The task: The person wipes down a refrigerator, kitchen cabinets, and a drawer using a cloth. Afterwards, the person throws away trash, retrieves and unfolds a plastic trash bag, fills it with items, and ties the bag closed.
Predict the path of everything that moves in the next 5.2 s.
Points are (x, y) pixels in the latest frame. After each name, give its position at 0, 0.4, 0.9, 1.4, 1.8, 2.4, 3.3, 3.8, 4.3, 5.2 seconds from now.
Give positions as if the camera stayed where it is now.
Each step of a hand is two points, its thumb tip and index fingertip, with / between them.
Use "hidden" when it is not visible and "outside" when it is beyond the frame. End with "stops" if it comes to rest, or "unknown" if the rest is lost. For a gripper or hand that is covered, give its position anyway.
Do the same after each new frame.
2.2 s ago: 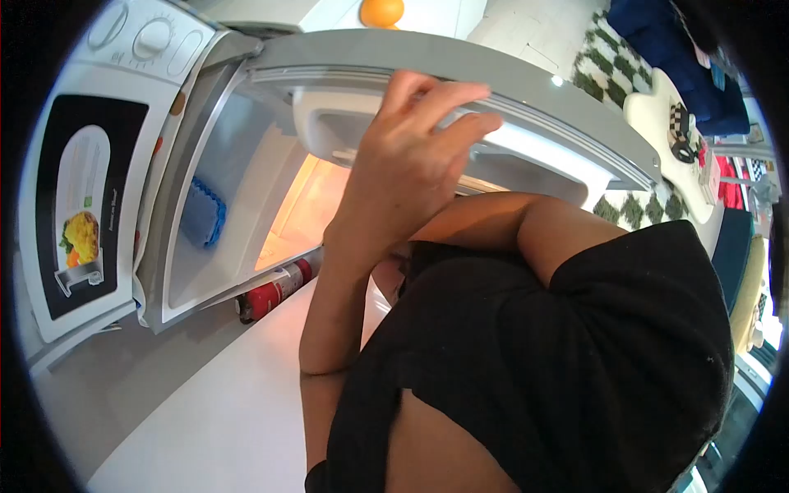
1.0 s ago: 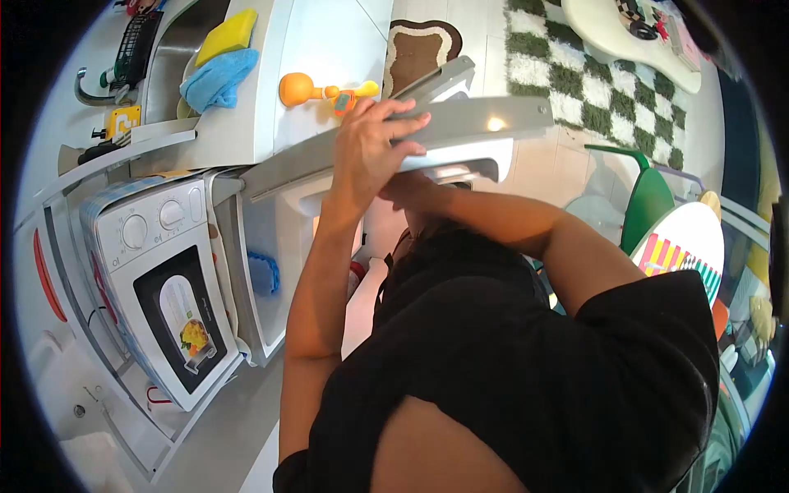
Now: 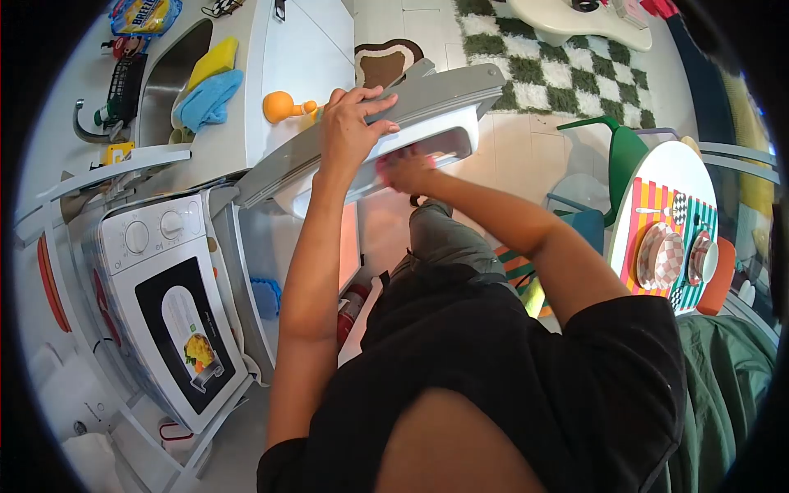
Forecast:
pink cloth: (401, 168) (407, 165) (292, 157) (403, 119) (298, 121) (267, 156) (494, 80) (259, 166) (282, 146) (353, 122)
grey freezer door: (380, 129) (370, 133) (350, 148) (336, 153) (322, 156) (342, 164) (354, 156) (350, 153) (346, 163) (333, 159)
left hand: (395, 129)/(395, 98) (397, 131)/(393, 102) (314, 203)/(308, 189) (278, 214)/(280, 207) (267, 192)/(269, 196) (268, 208)/(267, 202) (269, 194)/(266, 197) stops
right hand: (394, 184)/(390, 170) (432, 184)/(414, 172) (314, 180)/(291, 171) (425, 142)/(402, 132) (282, 114)/(270, 109) (268, 204)/(261, 197) (499, 68)/(489, 50) (248, 203)/(246, 199) (269, 203)/(261, 198) (323, 172)/(323, 163)

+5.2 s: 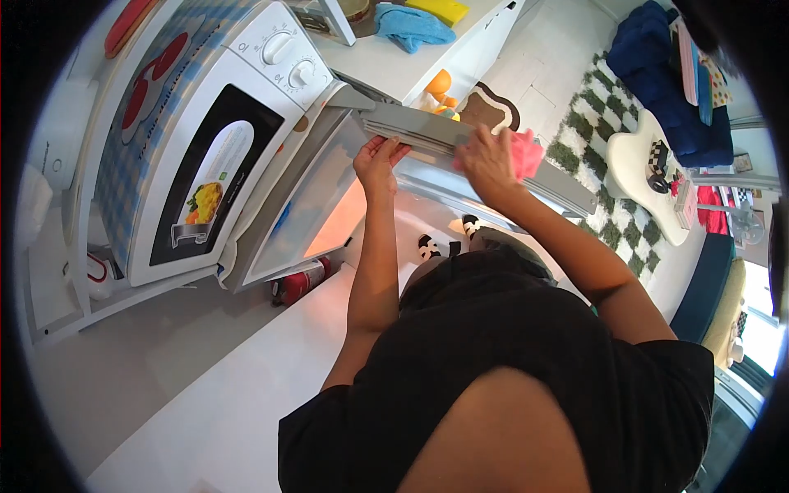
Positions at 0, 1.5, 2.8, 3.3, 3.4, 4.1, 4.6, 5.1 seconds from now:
pink cloth: (515, 154) (455, 132) (615, 253) (516, 178) (516, 179) (544, 188) (617, 254) (569, 203)
grey freezer door: (475, 160) (484, 167) (489, 167) (492, 167) (491, 164) (492, 165) (493, 166) (499, 166)
left hand: (395, 138)/(387, 136) (390, 141)/(384, 136) (471, 153)/(467, 162) (454, 157)/(460, 159) (452, 157)/(460, 159) (458, 156)/(462, 158) (465, 156)/(467, 160) (502, 170)/(502, 174)
right hand: (464, 162)/(468, 156) (388, 141)/(393, 135) (612, 233)/(614, 226) (475, 167)/(474, 158) (473, 172)/(471, 162) (504, 181)/(507, 172) (613, 236)/(614, 235) (527, 187)/(529, 174)

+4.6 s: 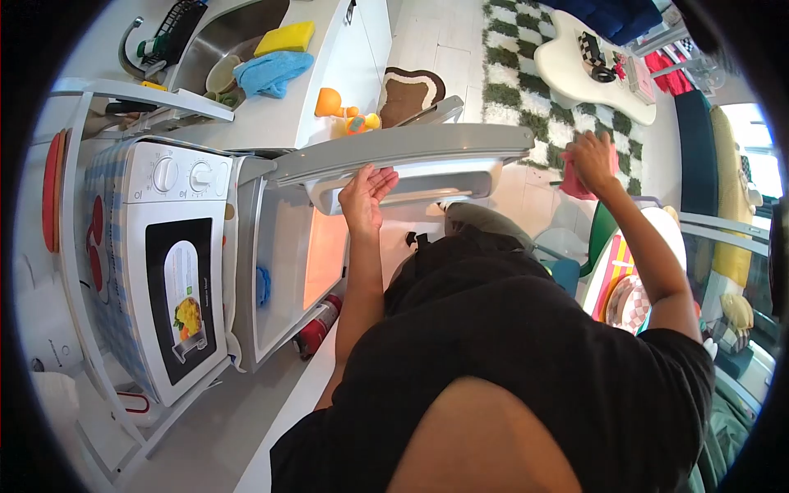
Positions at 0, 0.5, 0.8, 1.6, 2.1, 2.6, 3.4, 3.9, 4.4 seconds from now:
pink cloth: (579, 173) (494, 154) (485, 162) (533, 157) (554, 174) (498, 141) (323, 128) (413, 127) (330, 142)
grey freezer door: (404, 158) (407, 156) (404, 157) (410, 154) (410, 155) (391, 161) (398, 150) (377, 137) (385, 137)
left hand: (371, 165)/(378, 166) (413, 157)/(417, 159) (410, 159)/(413, 158) (409, 160)/(416, 161) (411, 161)/(417, 161) (406, 175)/(405, 172) (312, 197)/(317, 193) (354, 178)/(351, 182) (362, 179)/(360, 178)
right hand: (566, 157)/(567, 156) (443, 161)/(437, 149) (430, 169)/(426, 158) (488, 162)/(485, 154) (558, 160)/(556, 156) (468, 159)/(455, 140) (325, 166)/(301, 167) (429, 145)/(412, 147) (346, 143)/(315, 152)

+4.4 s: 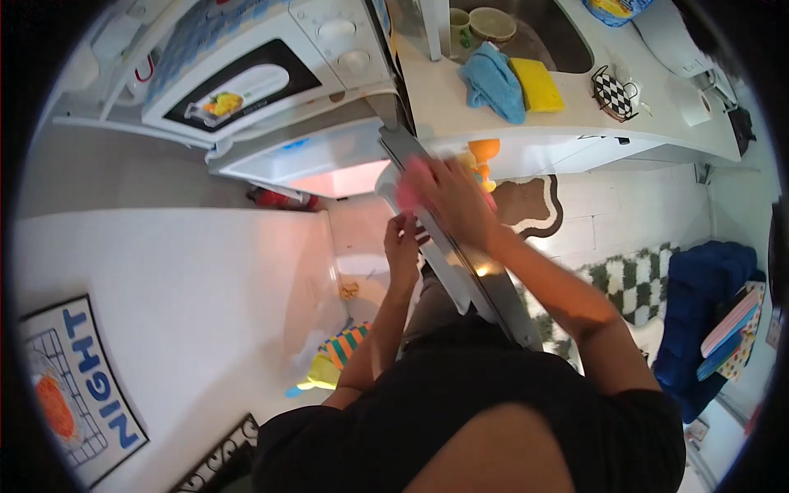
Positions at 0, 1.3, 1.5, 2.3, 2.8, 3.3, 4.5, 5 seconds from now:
pink cloth: (425, 187) (372, 374) (307, 331) (281, 176) (326, 233) (427, 217) (479, 264) (487, 285)
grey freezer door: (450, 234) (378, 308) (341, 301) (311, 217) (385, 225) stops
lower fridge door with clear shelves: (504, 254) (504, 254) (504, 254) (504, 254) (504, 254) (504, 254) (478, 220) (483, 218)
left hand: (409, 219)/(412, 213) (425, 378)/(419, 371) (414, 378)/(409, 371) (410, 353)/(406, 348) (434, 297)/(431, 293) (464, 263)/(451, 257) (468, 254)/(463, 247) (461, 277)/(462, 275)
right hand: (431, 202)/(410, 178) (387, 376)/(366, 391) (319, 331)/(300, 344) (278, 192)/(257, 199) (329, 229)/(311, 236) (427, 231)/(424, 217) (486, 267)/(481, 255) (494, 292)/(485, 280)

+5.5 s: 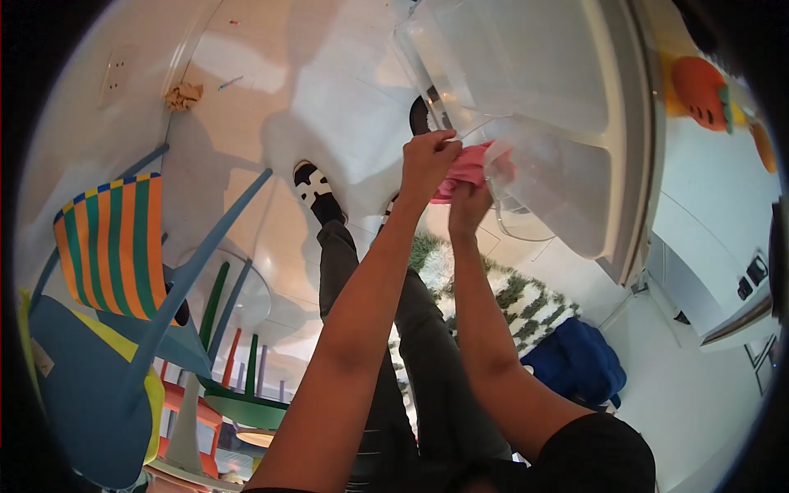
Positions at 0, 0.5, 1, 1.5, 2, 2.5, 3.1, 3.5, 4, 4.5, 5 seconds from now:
pink cloth: (471, 170) (475, 166) (492, 160) (487, 177) (459, 317) (631, 258) outside (81, 243) hidden hidden (270, 6)
lower fridge door with clear shelves: (549, 129) (553, 131) (557, 135) (556, 138) (548, 120) (551, 88) (331, 119) (279, 10) hidden hidden hidden
left hand: (456, 144)/(452, 132) (454, 146)/(453, 135) (453, 145)/(450, 134) (454, 144)/(454, 133) (455, 144)/(454, 134) (408, 211)/(398, 187) (337, 339)/(236, 298) (152, 248)/(136, 267) unknown
right hand: (460, 175)/(471, 159) (474, 156)/(493, 146) (487, 157)/(505, 141) (465, 194)/(474, 173) (462, 331)/(469, 314) (606, 295)/(653, 254) unknown

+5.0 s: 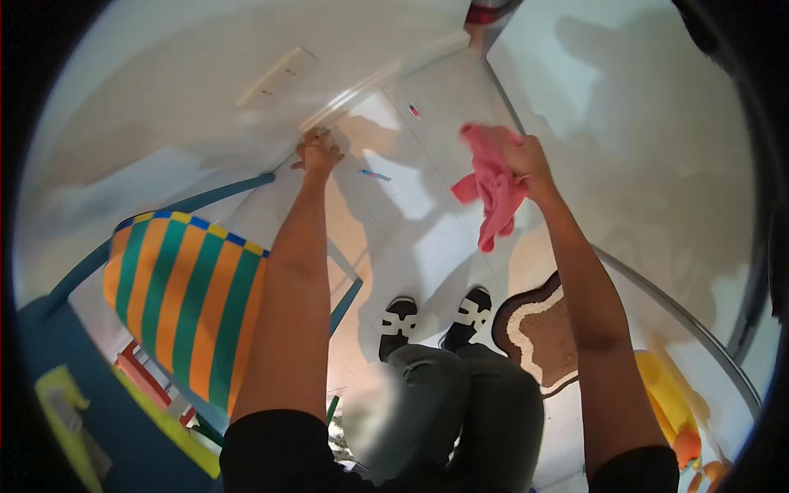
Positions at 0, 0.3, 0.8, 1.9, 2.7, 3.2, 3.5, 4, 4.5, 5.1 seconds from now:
pink cloth: (492, 182) (459, 163) (466, 207) (691, 183) (679, 237) (734, 396) (627, 310) hidden (653, 425) (582, 452)
crumpled brown paper: (318, 138) (322, 149) (376, 237) (532, 334) (512, 270) (554, 316) (584, 407) outside (622, 450) (630, 392)
small blue wrapper strip: (375, 175) (375, 175) hidden (542, 279) (527, 219) (580, 255) (638, 356) hidden hidden hidden
small red wrapper scrap: (414, 111) (414, 111) hidden (534, 265) (496, 195) (554, 232) hidden hidden hidden hidden
yellow hand towel with orange top: (668, 407) (668, 407) (668, 407) (668, 407) (668, 407) (668, 407) (668, 407) (668, 407) (668, 407) (659, 423)
left hand: (334, 151)/(332, 132) (328, 164)/(328, 154) (391, 203)/(385, 204) (557, 282)/(554, 296) (546, 216)/(539, 235) (605, 277)/(586, 286) (644, 385)/(641, 384) outside/(648, 482) (663, 446)/(669, 432) (646, 404)/(651, 397)
right hand: (489, 138)/(493, 144) (424, 132)/(436, 120) (438, 167)/(445, 169) (660, 191)/(675, 166) (650, 239)/(662, 229) unknown

